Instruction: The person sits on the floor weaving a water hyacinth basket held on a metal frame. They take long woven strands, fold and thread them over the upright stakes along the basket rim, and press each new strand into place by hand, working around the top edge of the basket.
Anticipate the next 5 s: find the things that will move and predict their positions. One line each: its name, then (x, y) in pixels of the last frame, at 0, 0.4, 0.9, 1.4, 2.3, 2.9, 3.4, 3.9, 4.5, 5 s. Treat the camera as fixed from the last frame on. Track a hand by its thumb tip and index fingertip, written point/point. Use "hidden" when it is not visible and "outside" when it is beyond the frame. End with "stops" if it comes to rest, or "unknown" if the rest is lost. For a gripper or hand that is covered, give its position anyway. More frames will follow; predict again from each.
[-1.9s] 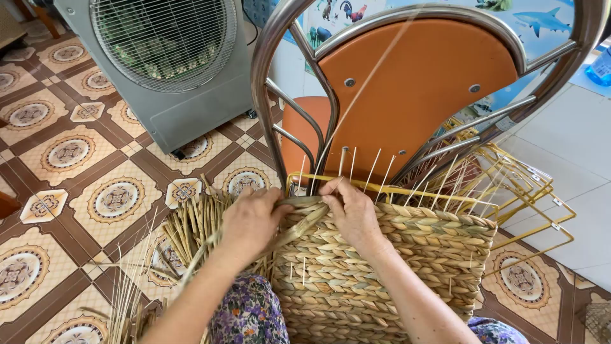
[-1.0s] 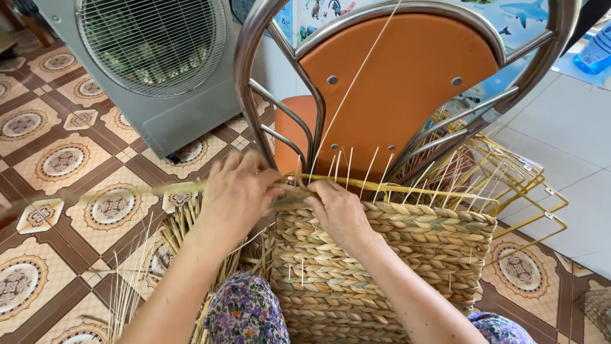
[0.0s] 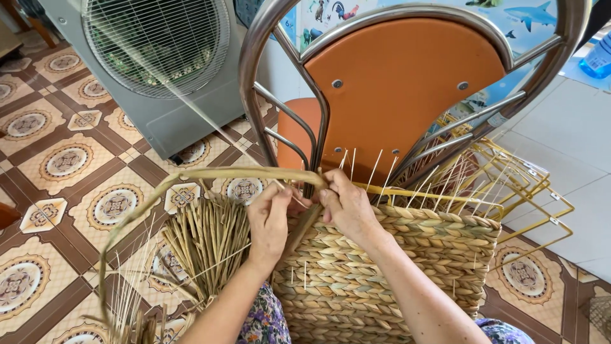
long greenish water hyacinth strand: (181, 176) (163, 235) (165, 228) hidden hidden (285, 225) (232, 225) (171, 225) (207, 180) (265, 183)
short tan water hyacinth strand: (304, 227) (301, 219) (239, 219) (159, 218) (216, 184) (200, 245) hidden hidden hidden (280, 212)
left hand: (283, 190)/(298, 193) (297, 198)/(272, 159) (301, 219)/(290, 195) (274, 200)/(270, 194) (294, 198)/(296, 189) (282, 201)/(269, 179) (285, 230)/(286, 201) (257, 195)/(258, 192) (280, 189)/(267, 182) (281, 194)/(291, 184)
right hand: (324, 190)/(322, 184) (312, 194)/(309, 190) (313, 190)/(314, 187) (296, 208)/(295, 191) (308, 193)/(312, 191) (302, 201)/(293, 191) (303, 192)/(303, 182) (287, 198)/(291, 193) (298, 191)/(301, 181) (312, 224)/(304, 190)

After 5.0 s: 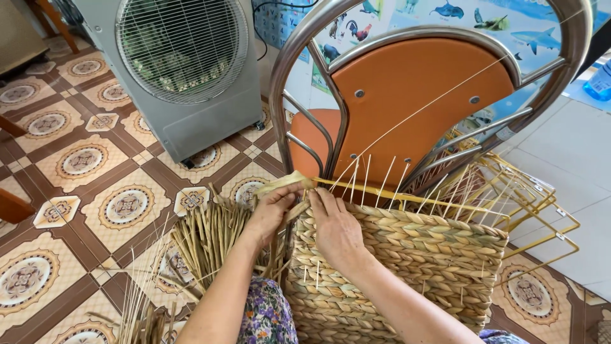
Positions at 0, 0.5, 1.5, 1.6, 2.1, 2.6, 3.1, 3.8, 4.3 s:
long greenish water hyacinth strand: (279, 185) (309, 187) (287, 212) (280, 212) (286, 215) (283, 207) (269, 198) (291, 186) (285, 193)
short tan water hyacinth strand: (294, 212) (248, 243) (303, 190) (272, 194) (242, 195) (249, 175) (273, 176) hidden hidden
left hand: (294, 196)/(304, 187) (292, 188)/(305, 189) (275, 183)/(282, 188) (249, 179)/(260, 182) (195, 197)/(214, 202) (291, 210)/(291, 208) (289, 194)/(291, 194) (307, 192)/(315, 195) (294, 196)/(302, 198)
right hand: (324, 225)/(317, 192) (320, 208)/(309, 197) (327, 209)/(315, 208) (325, 200)/(315, 200) (289, 189)/(290, 185) (284, 193)/(286, 189) (291, 185)/(290, 183) (331, 192)/(315, 185) (300, 197)/(308, 189)

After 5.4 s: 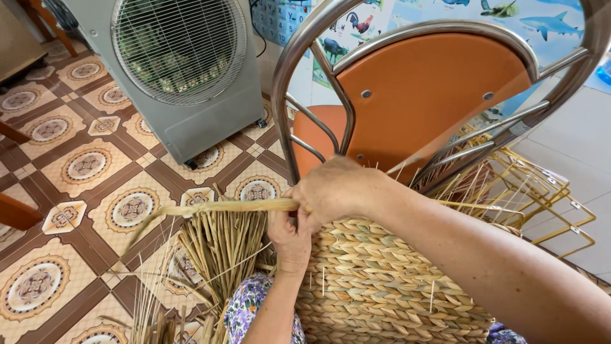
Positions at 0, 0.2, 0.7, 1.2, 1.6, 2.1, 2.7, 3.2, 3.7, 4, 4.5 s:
long greenish water hyacinth strand: (215, 206) (218, 209) (225, 196) (280, 289) (397, 198) (392, 197) (421, 215) (417, 251) (342, 212) (341, 224) (361, 245)
short tan water hyacinth strand: hidden hidden hidden (316, 275) (307, 264) (303, 264) (307, 266) (311, 264) (390, 176) (312, 158) (348, 207)
left hand: (304, 205)/(294, 196) (310, 207)/(298, 192) (302, 208)/(299, 191) (311, 202)/(314, 199) (306, 200)/(304, 194) (304, 191)/(303, 200) (305, 202)/(312, 194) (309, 188)/(311, 187) (320, 201)/(319, 200) (315, 190)/(318, 196) (328, 198)/(332, 196)
right hand: (309, 238)/(310, 220) (305, 229)/(308, 237) (339, 240)/(346, 241) (317, 239)/(322, 191) (367, 211)/(354, 204) (335, 202)/(324, 202) (338, 214)/(348, 184) (341, 226)/(337, 215) (348, 195)/(337, 184) (338, 186)/(334, 186) (354, 217)/(364, 209)

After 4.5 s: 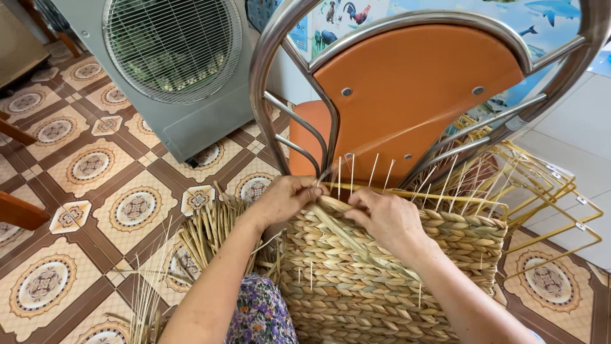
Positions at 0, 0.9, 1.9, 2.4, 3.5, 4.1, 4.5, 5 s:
long greenish water hyacinth strand: (353, 244) (419, 196) (364, 202) (374, 211) (338, 219) (378, 264) (348, 234) (418, 156)
short tan water hyacinth strand: (339, 204) hidden (361, 244) (365, 241) (352, 158) (364, 207) (385, 214) hidden
left hand: (319, 195)/(324, 193) (327, 196)/(319, 192) (325, 202)/(325, 193) (321, 195)/(315, 183) (330, 193)/(330, 193) (333, 190)/(335, 185) (328, 197)/(322, 189) (342, 196)/(333, 195)
right hand: (347, 214)/(358, 206) (347, 196)/(346, 184) (372, 217)/(381, 189) (386, 224)/(398, 214) (342, 200)/(338, 200) (377, 218)/(394, 214) (352, 244)/(356, 238) (360, 212)/(354, 201)

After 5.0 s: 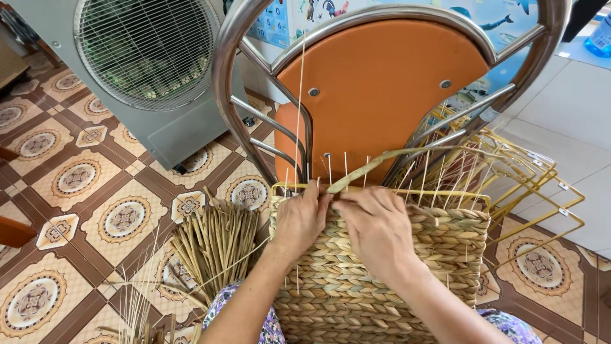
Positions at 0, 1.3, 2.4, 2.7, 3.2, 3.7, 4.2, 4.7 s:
long greenish water hyacinth strand: (401, 153) (353, 237) (389, 253) (401, 259) (412, 264) (372, 230) (407, 168) (374, 225)
short tan water hyacinth strand: hidden (432, 231) (381, 214) (367, 210) (388, 214) (380, 210) (360, 209) (476, 259)
left hand: (329, 196)/(320, 195) (329, 199)/(325, 189) (341, 201)/(342, 196) (342, 196)/(349, 198) (346, 199)/(344, 189) (343, 196)/(342, 192) (348, 197)/(342, 194) (356, 201)/(359, 199)
right hand: (344, 213)/(338, 202) (371, 224)/(351, 209) (355, 210)/(363, 196) (379, 223)/(395, 218) (422, 229)/(424, 225) (382, 243)/(391, 227) (375, 201)/(373, 192) (374, 208)/(383, 192)

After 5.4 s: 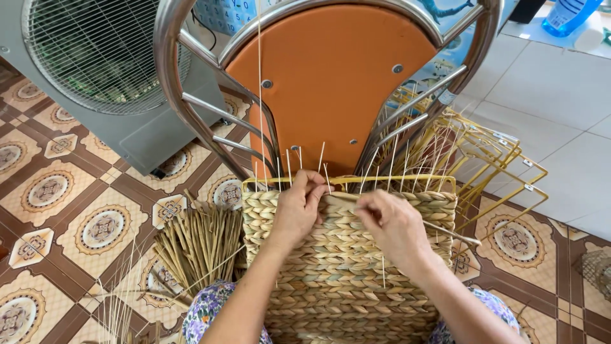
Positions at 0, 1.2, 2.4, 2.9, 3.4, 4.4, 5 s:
woven water hyacinth basket on yellow frame: (349, 268) (348, 270) (369, 309) (375, 323) (433, 266) (344, 293) (357, 296)
short tan water hyacinth strand: (425, 224) (393, 167) (379, 308) (379, 308) (379, 308) (379, 308) hidden
spare dried water hyacinth strand: hidden hidden hidden hidden hidden outside (390, 247)
left hand: (326, 187)/(323, 183) (321, 195)/(318, 185) (262, 205)/(271, 203) (264, 203)/(271, 202) (442, 220)/(446, 194) (170, 338)/outside (360, 250)/(366, 231)
right hand: (358, 212)/(361, 208) (300, 172)/(304, 169) (488, 254)/(518, 233) (484, 263)/(515, 243) (562, 275)/(562, 267) (440, 252)/(461, 232) (390, 249)/(380, 235)

